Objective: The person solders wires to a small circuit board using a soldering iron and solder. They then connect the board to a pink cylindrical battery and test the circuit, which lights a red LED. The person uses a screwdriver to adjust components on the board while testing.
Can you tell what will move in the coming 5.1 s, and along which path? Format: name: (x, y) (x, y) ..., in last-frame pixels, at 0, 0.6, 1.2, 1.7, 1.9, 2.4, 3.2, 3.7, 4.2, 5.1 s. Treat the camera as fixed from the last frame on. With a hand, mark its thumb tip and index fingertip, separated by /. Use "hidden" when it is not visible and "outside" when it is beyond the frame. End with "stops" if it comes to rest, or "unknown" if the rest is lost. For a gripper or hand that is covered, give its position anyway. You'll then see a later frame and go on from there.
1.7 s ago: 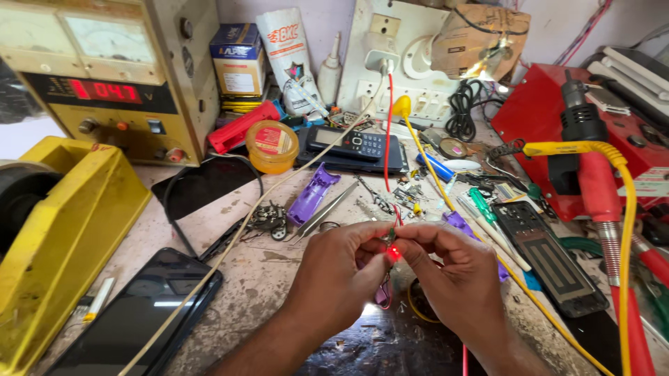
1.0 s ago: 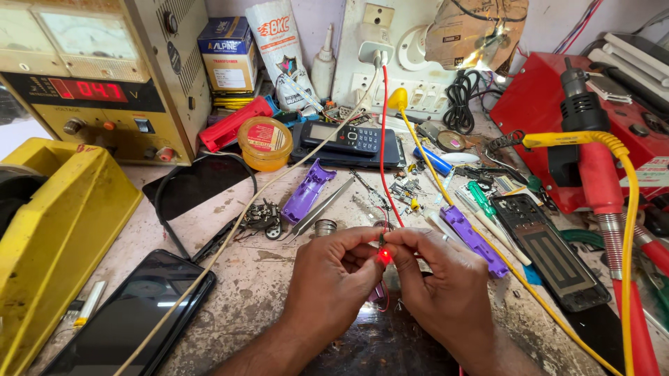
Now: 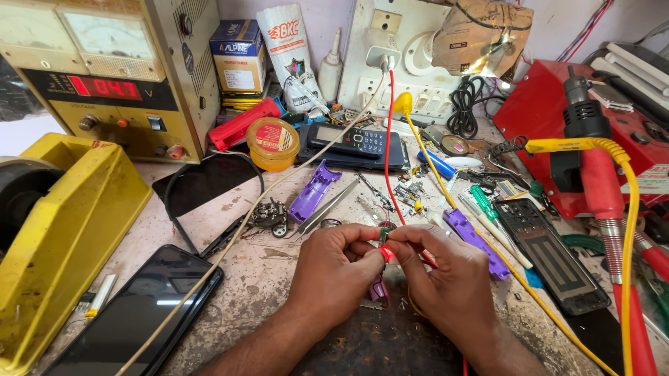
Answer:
metal tweezers: (327, 207) (327, 207) (327, 207) (335, 185) (422, 168) (411, 243) (416, 248) (414, 248) stops
right hand: (396, 245)/(399, 235) (391, 253)/(395, 238) (389, 215)/(389, 201) (322, 200)/(315, 180) (411, 186)/(413, 157) (410, 256)/(410, 230) (411, 253)/(415, 243) (410, 254)/(413, 246) (408, 256)/(413, 248) (412, 260)/(413, 245)

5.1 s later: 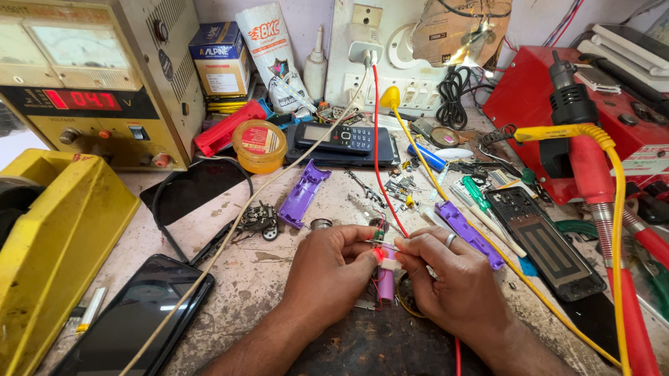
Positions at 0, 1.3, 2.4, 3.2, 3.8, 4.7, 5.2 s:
metal tweezers: (403, 251) (413, 279) (411, 278) (420, 280) (418, 277) stops

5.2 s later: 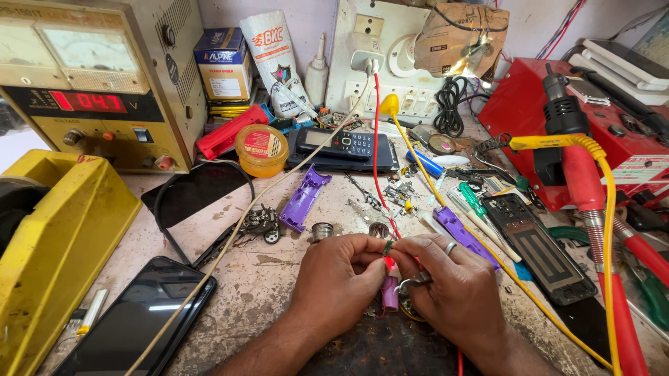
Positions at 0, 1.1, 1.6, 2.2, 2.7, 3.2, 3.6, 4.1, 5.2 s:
small green circuit board with LEDs and wired pink battery: (388, 251) (387, 249) (387, 249) (388, 249) (386, 247) (386, 250) (383, 251) (384, 257) (384, 265)
metal tweezers: (417, 280) (413, 288) (412, 288) (407, 290) (429, 274) (415, 283) (401, 286) (399, 294) (429, 286)
left hand: (384, 263)/(390, 251) (382, 262)/(389, 250) (383, 261)/(389, 251) (383, 263)/(393, 251) (385, 261)/(390, 248) (383, 261)/(390, 253) (381, 261)/(392, 252) (380, 267)/(393, 258) (378, 275)/(388, 258)
right hand: (398, 260)/(401, 243) (394, 264)/(399, 249) (398, 268)/(397, 247) (399, 281)/(398, 247) (405, 254)/(409, 238) (395, 258)/(399, 242) (398, 275)/(393, 242) (400, 281)/(394, 251) (406, 279)/(404, 255)

